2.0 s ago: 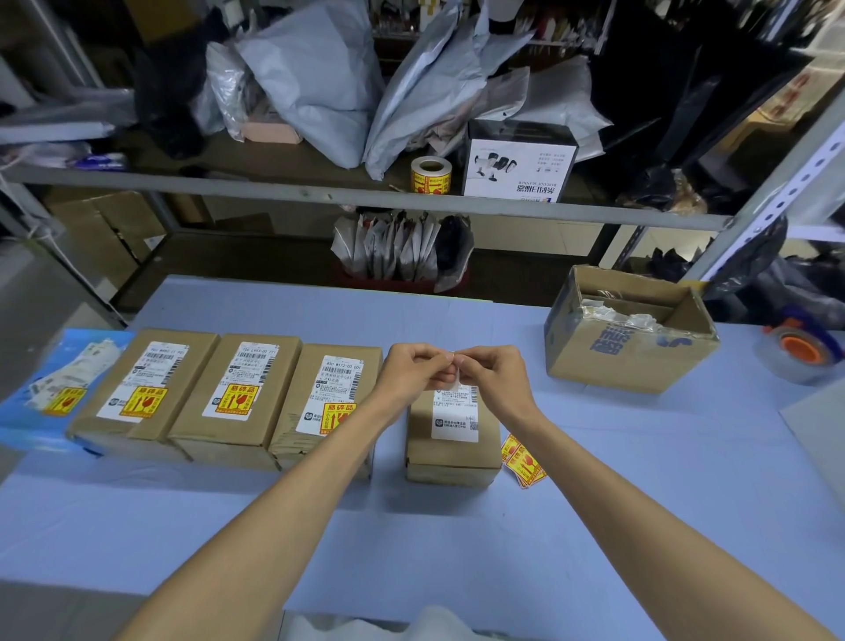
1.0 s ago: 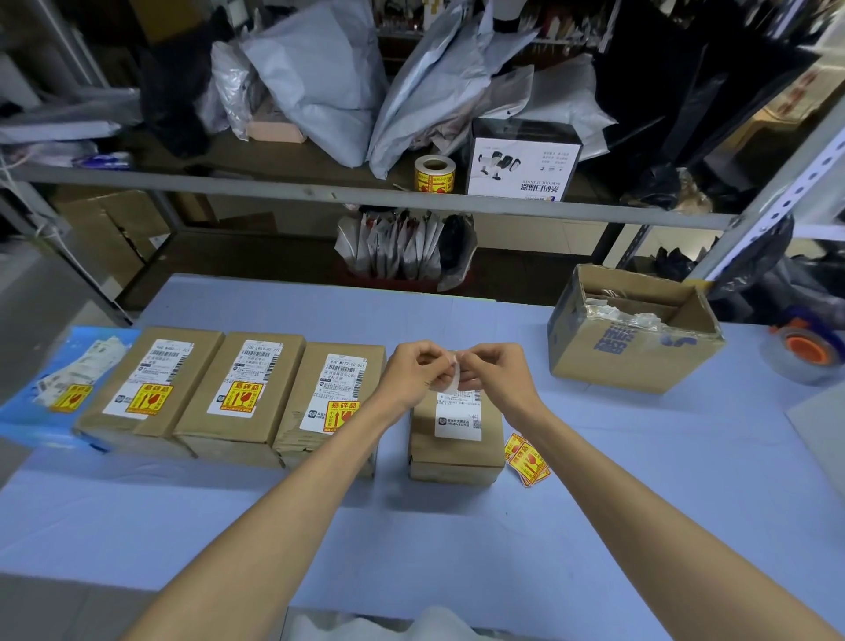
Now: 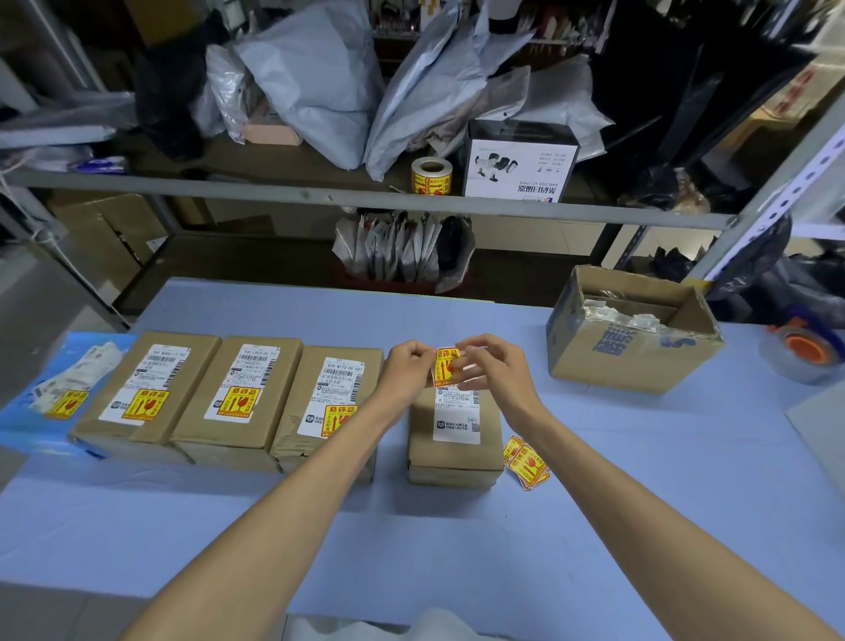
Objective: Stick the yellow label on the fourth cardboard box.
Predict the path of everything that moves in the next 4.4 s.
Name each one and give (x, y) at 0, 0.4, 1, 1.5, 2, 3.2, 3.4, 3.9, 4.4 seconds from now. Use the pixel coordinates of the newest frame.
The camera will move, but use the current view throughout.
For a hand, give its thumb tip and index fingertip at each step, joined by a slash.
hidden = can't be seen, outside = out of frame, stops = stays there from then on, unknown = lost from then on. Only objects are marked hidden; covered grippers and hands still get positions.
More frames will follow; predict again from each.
yellow fragile label: (446, 366) (453, 379) (465, 380) (474, 382) (463, 387) (473, 421) stops
left hand: (434, 346)/(440, 356) (439, 354)/(444, 362) (419, 361)/(429, 377) (461, 375)/(458, 384) (448, 377)/(446, 378) (459, 419)/(434, 401) (459, 418)/(434, 399) (461, 418)/(436, 397) (461, 423)/(429, 398)
right hand: (467, 351)/(457, 349) (460, 364)/(456, 358) (479, 367)/(474, 364) (469, 370)/(469, 356) (484, 381)/(482, 366) (501, 413)/(494, 402) (491, 421)/(494, 401) (490, 419)/(493, 405) (487, 425)/(499, 406)

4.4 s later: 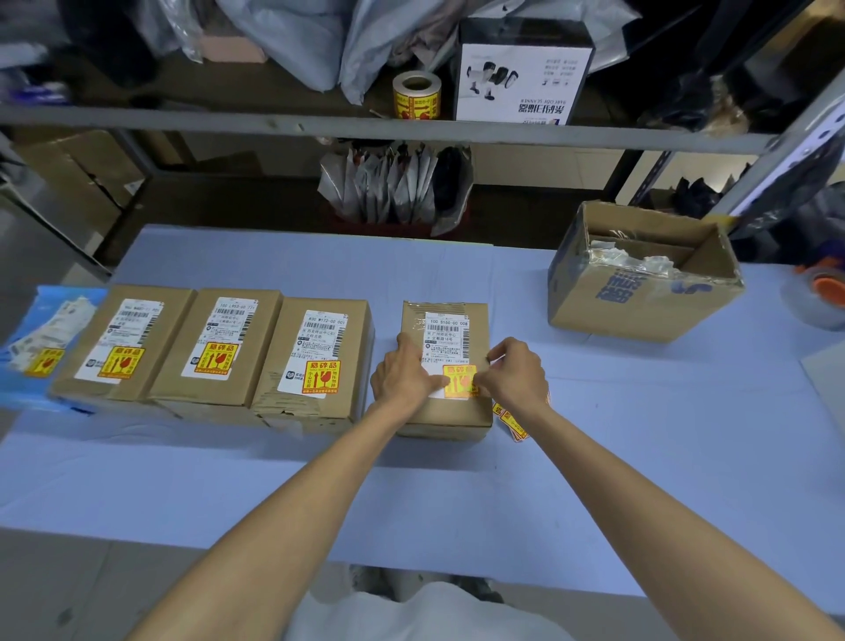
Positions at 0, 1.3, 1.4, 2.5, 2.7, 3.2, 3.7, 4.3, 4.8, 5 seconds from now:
white label backing paper: hidden hidden hidden (423, 337) (416, 332) (434, 313) (446, 316) (440, 319) (460, 327) (479, 314)
left hand: (448, 378)/(415, 352) (455, 389)/(425, 362) (454, 389)/(424, 361) (425, 306)/(450, 307) (419, 307)/(444, 308) (439, 301)/(433, 300) (452, 324)/(447, 312) (440, 302)/(437, 304) (458, 324)/(458, 320) (474, 312)/(474, 308)
right hand: (476, 379)/(490, 359) (457, 383)/(485, 370) (460, 382)/(485, 372) (420, 349)/(419, 299) (429, 328)/(419, 316) (435, 318)/(429, 314) (447, 314)/(449, 313) (444, 313)/(442, 310) (452, 326)/(457, 332) (472, 318)/(479, 312)

